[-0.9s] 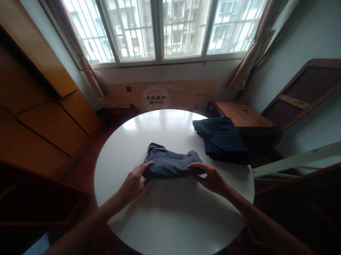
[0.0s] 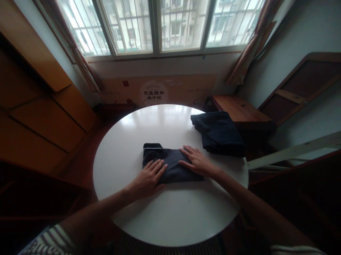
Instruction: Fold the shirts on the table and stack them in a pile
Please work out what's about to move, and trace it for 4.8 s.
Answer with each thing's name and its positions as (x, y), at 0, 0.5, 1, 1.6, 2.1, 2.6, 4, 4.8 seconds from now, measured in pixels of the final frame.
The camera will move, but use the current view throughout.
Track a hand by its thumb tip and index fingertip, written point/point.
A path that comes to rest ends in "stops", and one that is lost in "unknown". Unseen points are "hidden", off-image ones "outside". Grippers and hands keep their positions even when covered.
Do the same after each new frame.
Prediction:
grey-blue shirt: (172, 165) (165, 164) (164, 163) (161, 162) (160, 159) (160, 160) (161, 154) (161, 155)
left hand: (165, 185)/(169, 166) (149, 145)/(157, 144) (159, 137)/(160, 139) (163, 136)/(164, 137) (153, 138)/(146, 134) (161, 135)/(156, 121) (157, 144)/(160, 142) (144, 178)/(144, 181)
right hand: (179, 162)/(179, 149) (168, 168)/(175, 166) (159, 198)/(148, 173) (143, 195)/(143, 166) (150, 193)/(151, 170) (166, 129)/(155, 130) (167, 166)/(160, 165) (152, 149)/(148, 142)

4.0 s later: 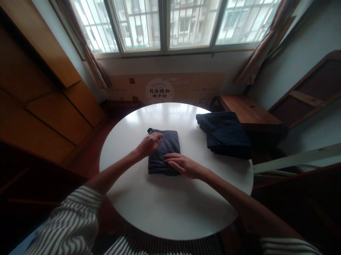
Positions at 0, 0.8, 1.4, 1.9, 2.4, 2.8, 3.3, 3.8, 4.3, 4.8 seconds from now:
grey-blue shirt: (164, 152) (165, 153) (166, 152) (165, 153) (165, 152) (163, 152) (205, 123) (226, 128) (222, 130) (226, 130)
left hand: (161, 141)/(163, 140) (147, 174)/(147, 176) (158, 175)/(166, 171) (167, 182)/(172, 164) (145, 147)/(145, 145) (156, 149)/(153, 146) (198, 136)/(200, 136) unknown
right hand: (170, 164)/(163, 162) (156, 147)/(152, 139) (157, 144)/(156, 136) (159, 142)/(156, 135) (169, 141)/(174, 141) (166, 139)/(169, 132) (214, 110)/(218, 99) (229, 111)/(230, 107) (201, 116)/(204, 112) (185, 141)/(184, 142)

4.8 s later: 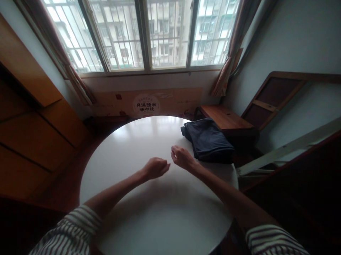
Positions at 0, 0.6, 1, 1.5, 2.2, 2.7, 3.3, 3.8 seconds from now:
left hand: (171, 165)/(163, 172) (155, 159)/(154, 151) (159, 173)/(157, 150) (159, 176)/(158, 152) (159, 176)/(158, 152) (159, 172)/(158, 154) (152, 162)/(146, 166) (152, 162)/(147, 167)
right hand: (173, 153)/(173, 154) (169, 160)/(166, 156) (164, 174)/(163, 151) (164, 175)/(164, 153) (164, 177)/(163, 153) (164, 173)/(163, 154) (194, 141)/(196, 138) (208, 139)/(209, 140)

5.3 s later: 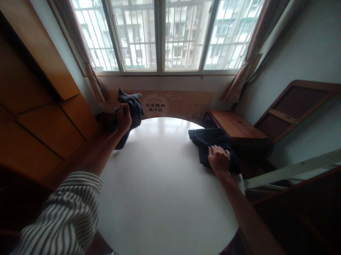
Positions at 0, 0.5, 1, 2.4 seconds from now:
grey-blue shirt: (129, 113) (127, 142) (127, 142) hidden
navy shirt: (214, 147) (195, 140) (144, 121) (141, 136)
left hand: (149, 129)/(149, 132) (163, 165)/(163, 146) (130, 117)/(135, 119) (147, 141)/(147, 140)
right hand: (210, 148)/(210, 148) (197, 143)/(191, 144) (208, 149)/(214, 146) (220, 156)/(222, 159)

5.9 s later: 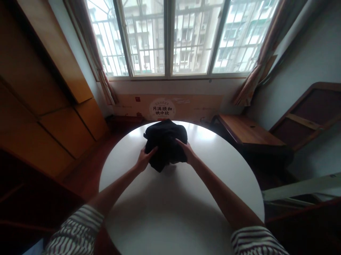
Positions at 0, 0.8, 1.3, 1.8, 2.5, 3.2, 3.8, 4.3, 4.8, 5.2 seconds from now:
black shirt: (166, 145) (155, 154) (142, 138) (144, 132) stops
left hand: (157, 148)/(155, 145) (144, 173)/(142, 151) (140, 151)/(134, 137) (143, 145)/(133, 134) (160, 163)/(154, 169) (163, 171)/(166, 160) (165, 183)/(167, 159) stops
right hand: (175, 138)/(174, 137) (166, 172)/(171, 144) (151, 145)/(151, 128) (159, 139)/(157, 129) (195, 166)/(202, 170) (186, 169)/(186, 159) (179, 184)/(181, 160) stops

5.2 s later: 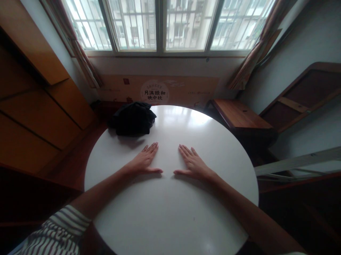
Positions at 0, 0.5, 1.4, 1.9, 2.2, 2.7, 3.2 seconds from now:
black shirt: (134, 120) (134, 120) (137, 118) (161, 147) (177, 167) (183, 167) (173, 165)
left hand: (161, 173)/(159, 147) (157, 157)/(155, 152) (134, 108)/(133, 117) unknown

